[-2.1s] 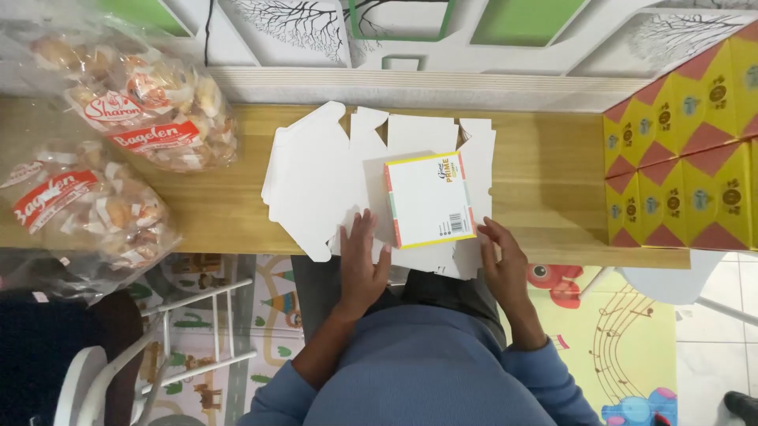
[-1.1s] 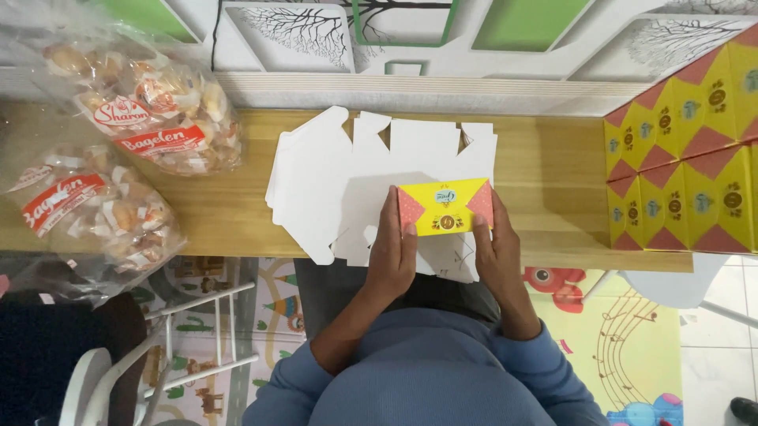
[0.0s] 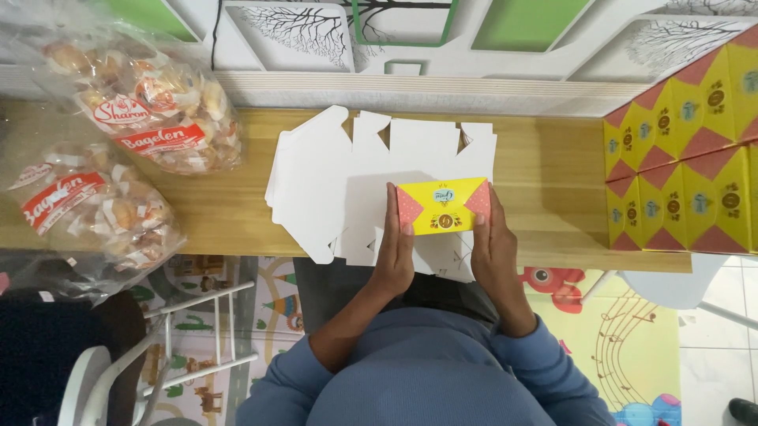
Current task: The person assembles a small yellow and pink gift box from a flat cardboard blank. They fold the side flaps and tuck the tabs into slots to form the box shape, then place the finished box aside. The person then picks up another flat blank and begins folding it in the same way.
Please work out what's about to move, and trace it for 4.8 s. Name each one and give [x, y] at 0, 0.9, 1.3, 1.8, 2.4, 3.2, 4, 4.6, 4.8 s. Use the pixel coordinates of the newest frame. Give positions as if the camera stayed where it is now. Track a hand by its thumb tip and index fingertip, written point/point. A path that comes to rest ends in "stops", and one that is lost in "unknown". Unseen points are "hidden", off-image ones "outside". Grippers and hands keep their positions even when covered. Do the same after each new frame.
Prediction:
yellow and pink gift box: [443, 206] [435, 189] [428, 175] [433, 188] stops
left hand: [409, 229]/[393, 187] [426, 240]/[420, 206] [433, 263]/[437, 230] [417, 234]/[403, 202] [422, 223]/[398, 188] [426, 237]/[427, 218] [433, 229]/[431, 223] [427, 228]/[426, 220] [425, 230]/[422, 214]
right hand: [481, 214]/[486, 180] [468, 200]/[488, 170] [490, 189]/[512, 161] [472, 229]/[491, 200] [438, 218]/[476, 182] [456, 232]/[463, 214] [451, 226]/[454, 221] [453, 228]/[458, 219] [454, 226]/[461, 216]

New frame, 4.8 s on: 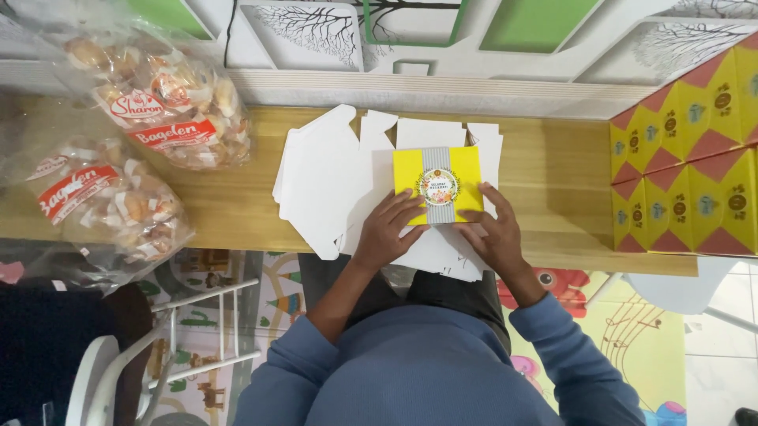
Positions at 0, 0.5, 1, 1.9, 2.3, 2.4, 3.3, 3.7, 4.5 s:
left hand: [428, 228]/[425, 212] [445, 235]/[449, 224] [455, 260]/[456, 221] [428, 225]/[430, 204] [420, 227]/[410, 190] [418, 225]/[416, 199] [413, 223]/[403, 188] [414, 221]/[399, 184] [412, 217]/[401, 179]
right hand: [457, 225]/[464, 215] [460, 224]/[464, 206] [446, 202]/[443, 194] [477, 213]/[480, 187] [448, 235]/[473, 190] [455, 230]/[468, 195] [470, 218]/[487, 188] [492, 217]/[478, 190] [472, 218]/[478, 194]

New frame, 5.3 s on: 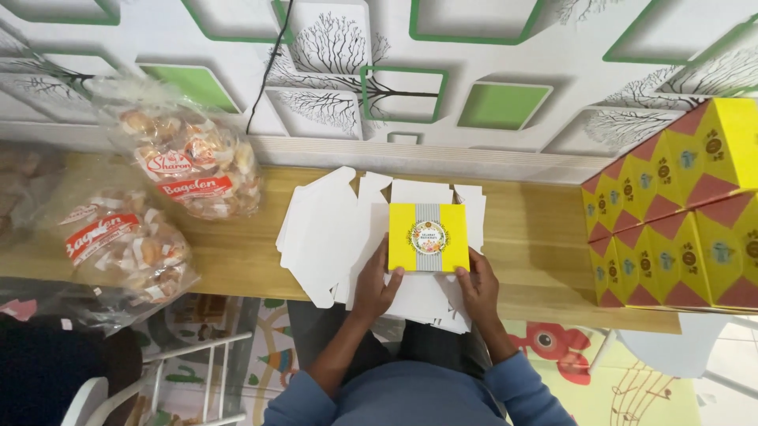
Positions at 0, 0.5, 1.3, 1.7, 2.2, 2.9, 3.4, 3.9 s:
left hand: [408, 270]/[394, 234] [409, 268]/[393, 234] [409, 269]/[395, 234] [396, 265]/[368, 224] [383, 245]/[365, 216] [384, 247]/[375, 220] [396, 257]/[388, 227] [394, 255]/[377, 227]
right hand: [458, 269]/[462, 248] [457, 269]/[462, 249] [458, 269]/[464, 250] [483, 258]/[472, 233] [476, 257]/[463, 242] [474, 254]/[469, 230] [464, 236]/[470, 217] [461, 243]/[471, 220]

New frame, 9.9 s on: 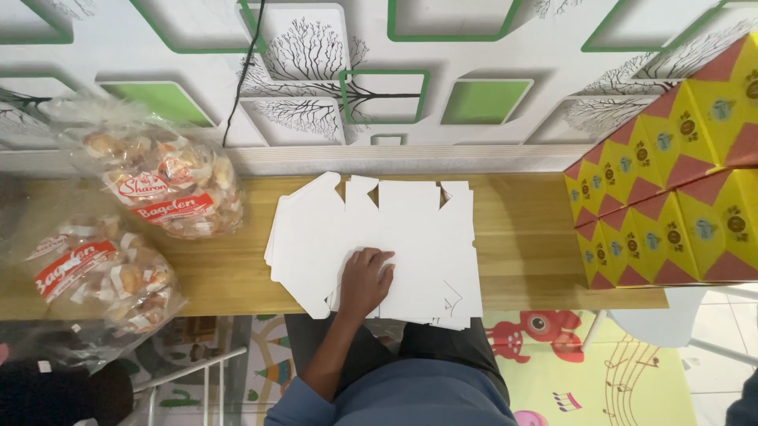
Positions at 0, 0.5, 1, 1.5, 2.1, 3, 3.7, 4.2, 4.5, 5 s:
left hand: [391, 264]/[392, 254] [391, 265]/[391, 254] [391, 264]/[391, 254] [390, 267]/[391, 257] [398, 295]/[396, 275] [402, 326]/[399, 279] [397, 293]/[401, 284] [394, 299]/[404, 288] [396, 290]/[397, 283] [400, 268]/[391, 277]
right hand: [704, 309]/[730, 284] [682, 307]/[711, 284] unknown

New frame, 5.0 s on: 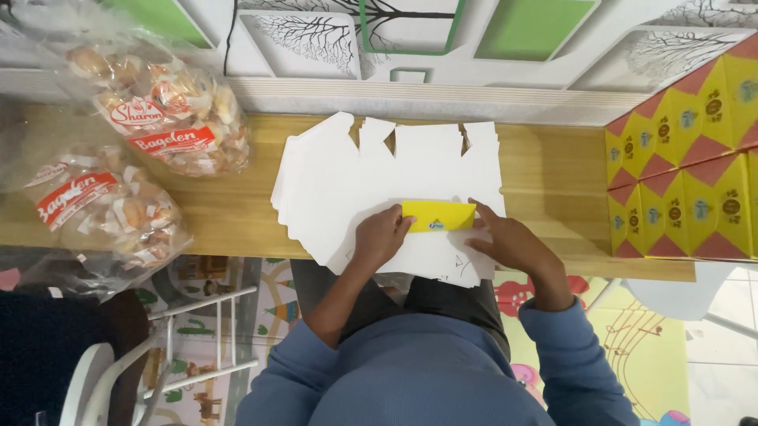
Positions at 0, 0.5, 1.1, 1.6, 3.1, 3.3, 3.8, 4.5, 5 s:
left hand: [414, 219]/[404, 227] [408, 217]/[407, 201] [448, 258]/[431, 229] [447, 258]/[439, 227] [471, 266]/[466, 226] [472, 264]/[469, 228] [476, 262]/[464, 229] [450, 252]/[455, 217] [446, 237]/[430, 209]
right hand: [470, 244]/[470, 203] [453, 218]/[467, 186] [430, 218]/[454, 180] [447, 224]/[477, 184] [488, 219]/[496, 231] [486, 213]/[500, 219] [480, 225]/[494, 209] [546, 203]/[537, 190] [437, 163]/[433, 124]

